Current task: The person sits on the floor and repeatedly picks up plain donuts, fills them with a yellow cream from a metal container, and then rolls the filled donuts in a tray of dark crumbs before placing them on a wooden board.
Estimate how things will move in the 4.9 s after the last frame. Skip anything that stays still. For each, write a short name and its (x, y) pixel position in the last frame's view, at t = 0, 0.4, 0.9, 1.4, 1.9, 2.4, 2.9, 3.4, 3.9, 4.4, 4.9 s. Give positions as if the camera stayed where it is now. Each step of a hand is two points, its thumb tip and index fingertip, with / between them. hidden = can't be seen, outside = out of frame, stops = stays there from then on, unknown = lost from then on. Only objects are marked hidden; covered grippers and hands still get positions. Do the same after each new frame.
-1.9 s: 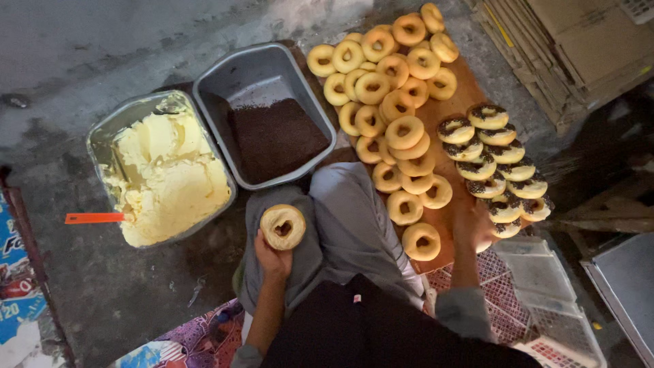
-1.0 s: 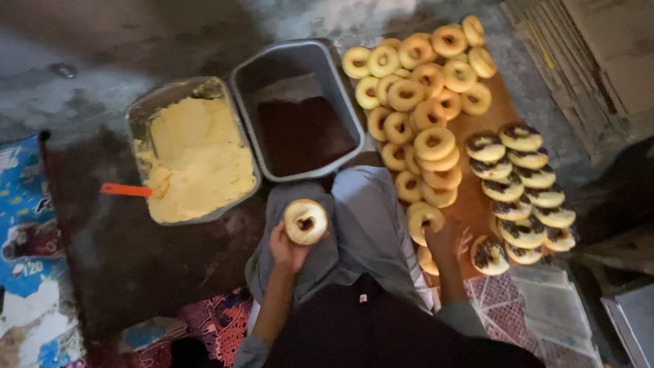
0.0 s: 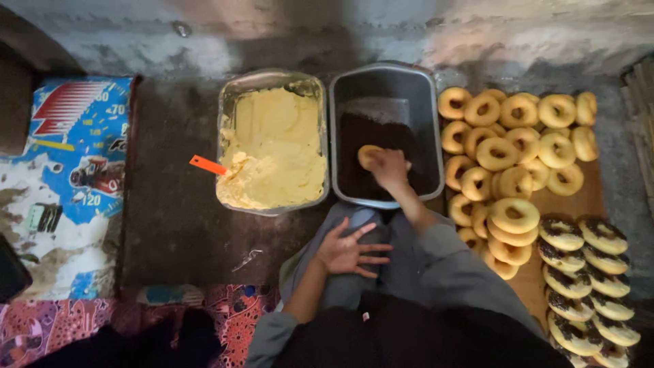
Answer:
cream-topped ring donut: (371, 157) (468, 247) (533, 319) (534, 321) (534, 331) stops
golden ring donut: (514, 215) (514, 215) (514, 215) (514, 215) (514, 215) (535, 233) (538, 241) (362, 217) (284, 188) (281, 211) (321, 217)
golden ring donut: (514, 234) (514, 234) (514, 234) (514, 234) (514, 234) (513, 220) (526, 252) (342, 235) (272, 235) (274, 231) (298, 227)
left hand: (347, 216)/(378, 223) (346, 219)/(377, 224) (350, 221)/(382, 225) (352, 223)/(383, 227) (351, 224)/(382, 227) (348, 226)/(377, 226) (359, 233)/(380, 231) (322, 229)/(345, 220) (246, 238)/(261, 225) (250, 237)/(270, 221) (272, 225)/(296, 213)
right hand: (375, 164)/(372, 154) (502, 256)/(492, 242) (564, 343)/(576, 338) (522, 331)/(582, 330) (533, 265)/(560, 274) (522, 242)/(555, 237) (538, 246)/(563, 243) (362, 242)/(372, 216) (286, 213)/(271, 203) (288, 234)/(274, 220) (322, 249)/(310, 232)

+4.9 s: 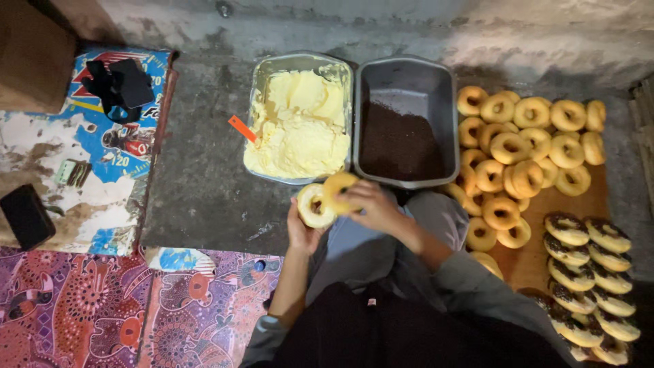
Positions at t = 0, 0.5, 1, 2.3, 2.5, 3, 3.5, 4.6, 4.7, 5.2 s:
golden ring donut: (342, 192) (358, 192) (388, 150) (538, 305) stops
golden ring donut: (316, 205) (341, 198) (362, 218) (384, 253) (394, 225) (389, 156) (484, 242) (539, 282) stops
left hand: (293, 199)/(316, 191) (328, 189)/(348, 183) (342, 210)/(360, 205) (379, 229)/(393, 233) (375, 215)/(393, 220) (363, 195)/(392, 204) (361, 200)/(391, 207) stops
right hand: (341, 222)/(331, 203) (369, 219)/(362, 192) (383, 163)/(382, 150) (464, 258)/(459, 249) (416, 209)/(402, 207) (391, 162)/(390, 152) (510, 254)/(505, 241) (528, 288)/(575, 281) (529, 292)/(579, 286) (477, 287)/(499, 276)

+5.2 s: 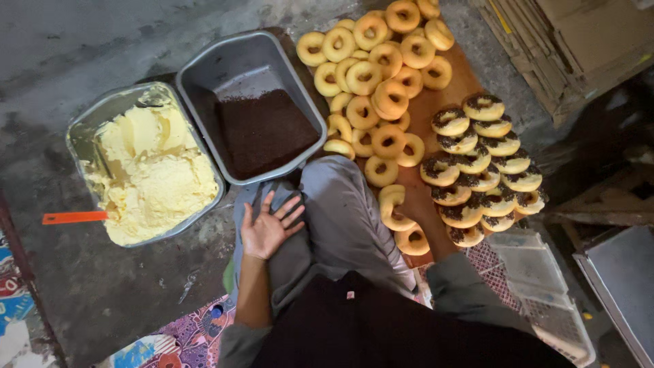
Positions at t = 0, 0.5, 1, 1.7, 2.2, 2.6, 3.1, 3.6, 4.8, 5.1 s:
golden ring donut: (396, 212) (383, 131) stops
golden ring donut: (391, 195) (385, 146) stops
golden ring donut: (413, 239) (413, 239) (405, 242) (318, 166) (324, 168) (262, 213) (166, 268) (169, 259) (206, 231) (212, 222)
golden ring donut: (338, 149) (338, 149) (338, 149) hidden hidden (297, 170) (153, 195) (166, 197) (207, 193) (228, 174)
left hand: (243, 203)/(272, 193) (246, 203)/(272, 193) (247, 204)/(273, 194) (246, 204)/(269, 194) (274, 205)/(286, 189) (268, 212)/(267, 203) (150, 277)/(170, 251) (154, 269)/(171, 243) (190, 228)/(208, 209) (201, 224)/(222, 205)
right hand: (393, 205)/(405, 184) (384, 129)/(398, 119) (393, 212)/(404, 199) (324, 159)/(326, 148) (327, 172)/(330, 145) (300, 168)/(297, 157) (176, 216)/(159, 216) (180, 216)/(163, 214) (218, 210)/(206, 194) (251, 178)/(235, 165)

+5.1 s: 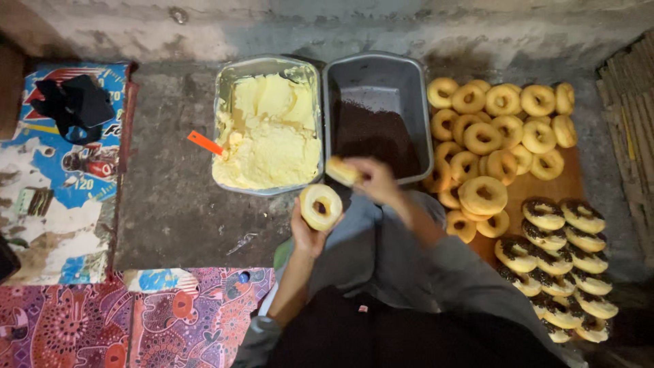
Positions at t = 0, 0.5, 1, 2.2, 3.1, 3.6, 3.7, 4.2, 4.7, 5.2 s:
golden ring donut: (320, 206) (339, 216) (364, 219) (384, 248) (373, 143) (451, 221) (451, 233) (439, 234) (441, 235) (487, 257)
golden ring donut: (343, 171) (369, 148) (474, 271) (486, 323) stops
left hand: (298, 201)/(320, 193) (316, 212)/(341, 204) (334, 206)/(356, 203) (382, 214)/(396, 229) (361, 185)/(386, 201) (295, 220)/(296, 218) (272, 225)/(260, 219) (271, 236)/(257, 216) (252, 204)/(230, 188) (271, 241)/(247, 222)
right hand: (356, 183)/(349, 165) (372, 157)/(367, 146) (484, 286)/(483, 266) (422, 231)/(413, 225) (380, 147)/(375, 142) (477, 222)/(462, 200) (479, 231)/(465, 209) (470, 231)/(455, 213) (468, 232)/(455, 213) (508, 263)/(495, 239)

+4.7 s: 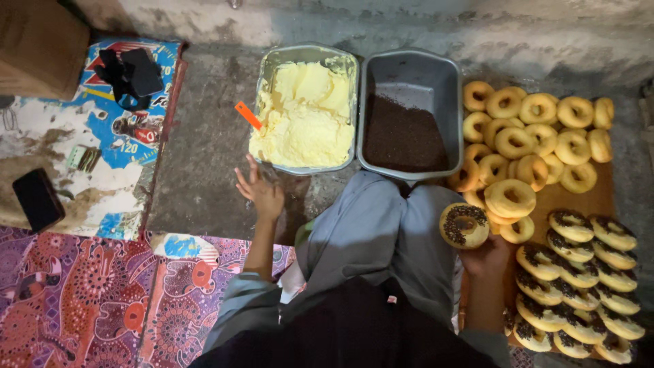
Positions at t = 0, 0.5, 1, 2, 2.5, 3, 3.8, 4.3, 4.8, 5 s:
golden ring donut: (510, 197) (510, 197) (510, 197) (510, 197) (504, 195) (394, 204) (269, 211) (279, 196) (286, 197) (286, 205)
golden ring donut: (501, 215) (501, 215) (501, 215) (501, 215) (493, 206) (408, 211) (286, 150) (309, 147) (315, 150) (293, 193)
golden ring donut: (464, 226) (510, 252) (524, 300) (521, 305) (513, 302) (504, 299) stops
left hand: (278, 183)/(260, 166) (292, 222)/(272, 201) (383, 209)/(367, 191) (387, 213)/(375, 194) (385, 209)/(376, 194) (384, 210)/(386, 191) (244, 211)/(260, 199) (259, 202)/(272, 189) (266, 203)/(278, 190) (270, 195)/(289, 185)
right hand: (490, 231)/(478, 212) (527, 265)/(516, 241) (507, 312)/(521, 311) (477, 308)/(522, 306) (502, 198)/(528, 207) (427, 207)/(428, 193) (283, 168)/(275, 155) (300, 165)/(293, 154) (305, 168)/(299, 155) (306, 207)/(294, 192)

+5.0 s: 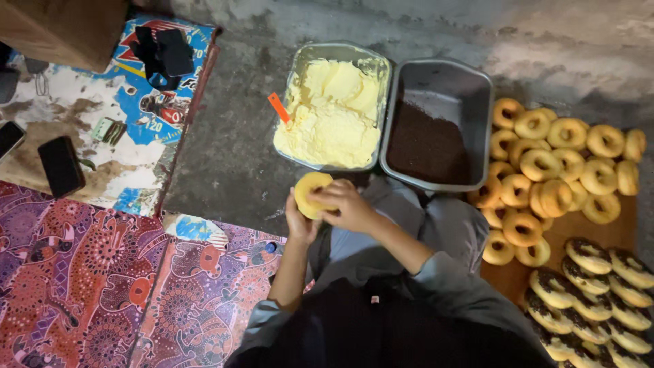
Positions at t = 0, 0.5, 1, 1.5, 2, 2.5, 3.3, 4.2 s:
golden ring donut: (306, 202) (373, 200) (373, 204) (363, 192) (397, 222) (395, 224) (407, 245) (425, 168)
golden ring donut: (316, 191) (388, 202) (402, 191) (388, 195) (428, 159) (520, 257) (516, 309) hidden
left hand: (292, 190)/(312, 183) (367, 206)/(367, 193) (357, 199)/(377, 193) (345, 188)/(363, 180) (376, 214)/(396, 214) (373, 212)/(394, 213) (390, 228)/(408, 235) (402, 203)/(427, 214)
right hand: (328, 206)/(319, 190) (399, 199)/(394, 194) (394, 217)/(403, 194) (396, 217)/(391, 190) (423, 167)/(421, 156) (549, 271)/(542, 256) (515, 302)/(513, 296) (425, 166)/(423, 164)

